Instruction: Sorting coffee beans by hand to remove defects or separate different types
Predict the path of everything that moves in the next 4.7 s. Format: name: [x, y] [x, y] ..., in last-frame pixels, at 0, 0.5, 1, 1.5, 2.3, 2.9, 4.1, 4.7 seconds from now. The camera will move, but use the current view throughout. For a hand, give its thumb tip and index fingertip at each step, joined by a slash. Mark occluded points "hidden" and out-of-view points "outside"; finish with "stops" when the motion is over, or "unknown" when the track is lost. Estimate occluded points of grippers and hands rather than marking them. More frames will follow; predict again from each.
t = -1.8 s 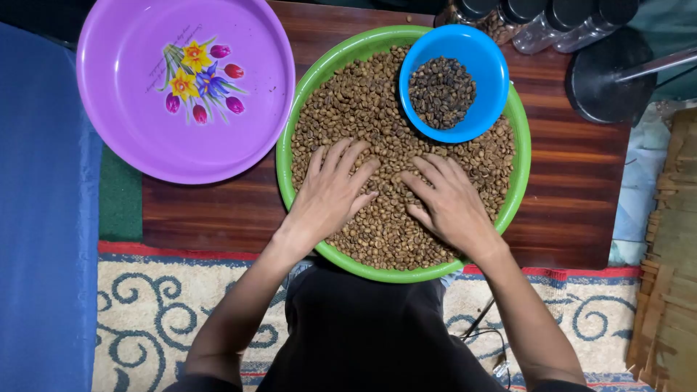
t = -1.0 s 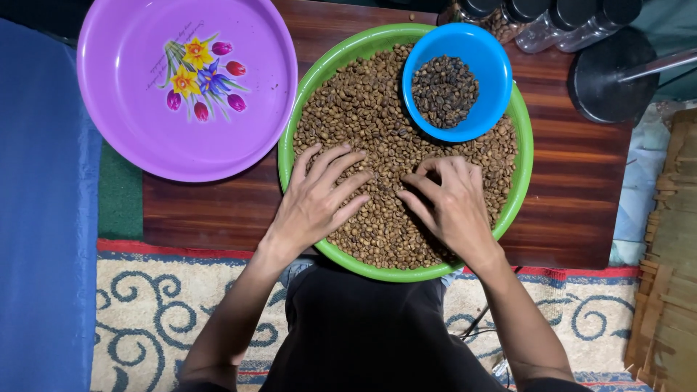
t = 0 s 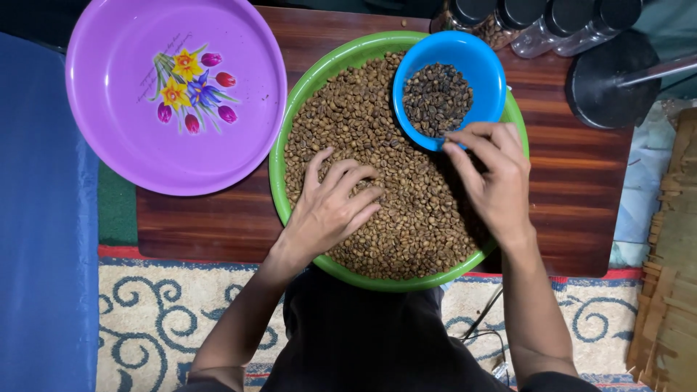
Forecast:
dark coffee bean: [443, 138] [433, 116] hidden hidden hidden hidden hidden hidden
dark coffee bean: hidden hidden hidden hidden hidden [399, 233] [424, 217] [450, 118]
left hand: [380, 207]/[379, 192] [385, 196]/[389, 189] [392, 180]/[397, 174] [377, 201]/[377, 187] [378, 240]/[375, 221] [362, 244]/[361, 229] [381, 234]/[377, 228] [366, 192]/[364, 181]
right hand: [446, 145]/[448, 135] [434, 123]/[435, 115] [418, 176]/[416, 167] [408, 204]/[406, 193] [399, 239]/[398, 232] [403, 241]/[403, 232] [427, 221]/[432, 210] [454, 119]/[455, 117]

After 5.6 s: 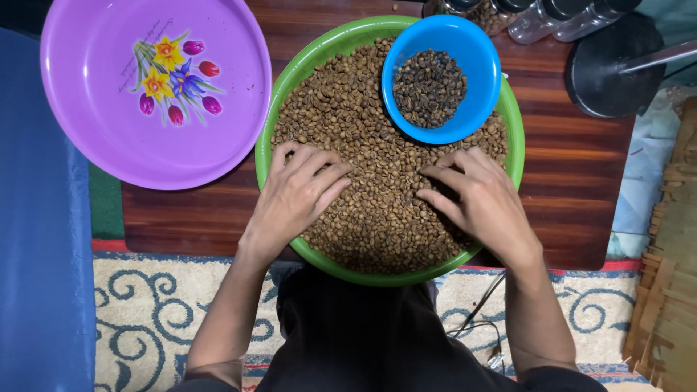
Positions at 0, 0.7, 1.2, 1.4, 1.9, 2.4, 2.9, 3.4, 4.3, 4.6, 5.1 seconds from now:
left hand: [349, 182]/[349, 171] [422, 219]/[417, 201] [402, 212]/[398, 197] [380, 200]/[379, 179] [354, 186]/[355, 159] [370, 203]/[372, 175] [372, 197]/[373, 172] [358, 185]/[359, 176] [370, 190]/[374, 181] [376, 189]/[380, 184] [379, 187]/[379, 179]
right hand: [423, 191]/[423, 175] [447, 187]/[446, 175] [448, 216]/[455, 181] [429, 210]/[433, 175] [420, 223]/[392, 203] [405, 187]/[404, 173] [404, 184]/[404, 179] [404, 199]/[403, 192] [407, 201]/[410, 190] [407, 204]/[413, 194] [409, 194]/[410, 183]

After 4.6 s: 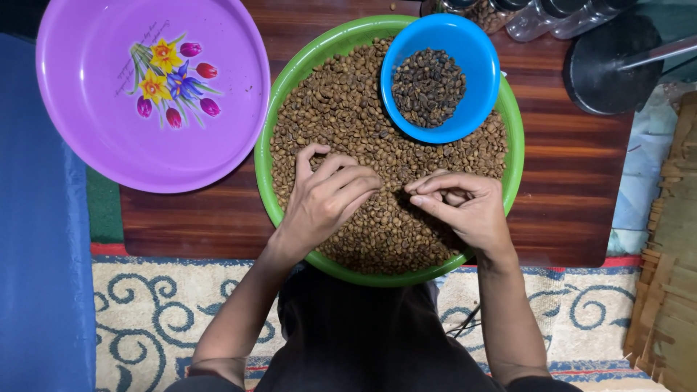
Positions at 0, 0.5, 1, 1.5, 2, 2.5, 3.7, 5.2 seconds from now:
dark coffee bean: [412, 194] [404, 191] [412, 175] [435, 113] hidden hidden hidden hidden
dark coffee bean: hidden hidden hidden hidden hidden [411, 179] [454, 176] hidden
left hand: [377, 189]/[382, 184] [381, 187]/[381, 179] [364, 178]/[365, 170] [381, 197]/[386, 188] [400, 212]/[392, 195] [387, 197]/[383, 182] [417, 175]/[417, 169] [435, 121]/[428, 105]
right hand: [409, 204]/[415, 194] [410, 194]/[412, 183] [415, 180]/[416, 171] [436, 115]/[447, 113] [407, 189]/[406, 182] [415, 185]/[412, 179] [451, 185]/[460, 168] [452, 167]/[453, 159]

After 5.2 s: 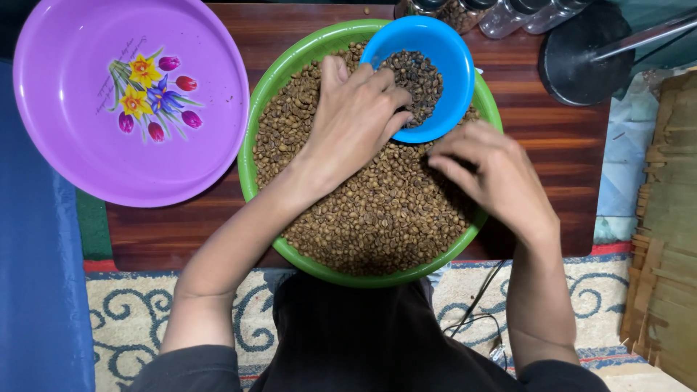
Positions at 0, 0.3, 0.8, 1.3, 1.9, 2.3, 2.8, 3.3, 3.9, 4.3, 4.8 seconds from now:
dark coffee bean: hidden hidden [416, 176] [419, 112] hidden hidden hidden hidden hidden hidden hidden
left hand: [411, 120]/[403, 105] [422, 152]/[416, 136] [396, 178]/[392, 170] [348, 186]/[342, 164] [351, 201]/[354, 180] [314, 211]/[317, 171] [328, 213]/[335, 184] [319, 215]/[330, 187] [297, 231]/[301, 198] [315, 209]/[332, 191] [293, 217]/[288, 176]
right hand: [430, 165]/[430, 157] [429, 186]/[424, 172] [421, 185]/[418, 172] [421, 117]/[423, 112] [358, 187]/[356, 157] [340, 212]/[336, 187] [376, 214]/[377, 196] [355, 180]/[341, 169] [317, 235]/[317, 209] [385, 206]/[359, 187] [437, 212]/[437, 180]

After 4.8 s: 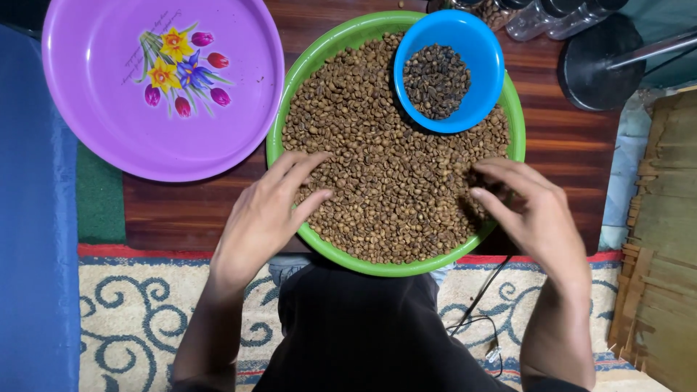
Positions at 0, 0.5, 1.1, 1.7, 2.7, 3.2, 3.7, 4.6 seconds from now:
dark coffee bean: hidden hidden hidden hidden [386, 178] [444, 96] hidden hidden
dark coffee bean: hidden hidden hidden hidden [372, 179] [423, 101] hidden hidden
left hand: [332, 195]/[327, 155] [347, 191]/[350, 155] [357, 202]/[353, 172] [368, 207]/[360, 194] [368, 185]/[371, 174] [416, 105]/[419, 100] [436, 93]/[429, 88] [432, 196]/[424, 180]
right hand: [473, 196]/[473, 166] [436, 213]/[451, 154] [417, 194]/[423, 172] [371, 194]/[374, 190] [385, 184]/[389, 179] [448, 102]/[447, 94] [482, 109]/[480, 101] [470, 174]/[474, 162]

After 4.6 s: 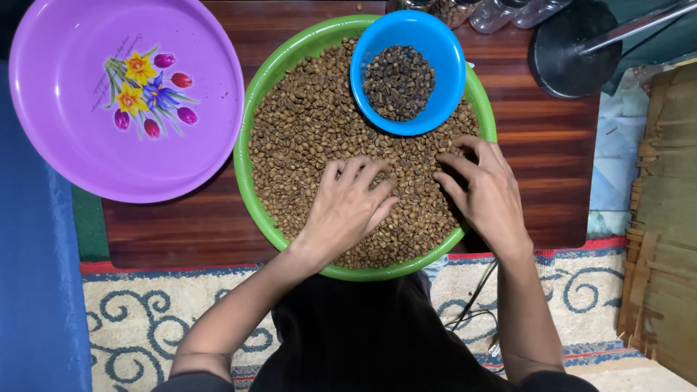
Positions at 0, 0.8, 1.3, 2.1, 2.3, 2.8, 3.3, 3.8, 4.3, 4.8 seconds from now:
dark coffee bean: hidden [444, 173] [443, 169] [418, 94] hidden hidden hidden hidden hidden hidden
dark coffee bean: hidden hidden [438, 169] [410, 95] hidden hidden hidden hidden hidden hidden
left hand: [397, 200]/[390, 185] [406, 183]/[409, 175] [435, 172]/[437, 164] [407, 93]/[410, 93] [413, 106]/[411, 101] [376, 186]/[366, 158] [338, 185]/[332, 157] [328, 192]/[313, 148] [318, 187]/[322, 159] [354, 258]/[329, 174]
right hand: [436, 175]/[440, 163] [443, 178]/[452, 170] [443, 174]/[449, 163] [423, 96]/[420, 93] [442, 100]/[432, 86] [430, 159]/[448, 122] [382, 185]/[402, 142] [325, 197]/[341, 151] [357, 195]/[350, 162] [358, 246]/[365, 183]

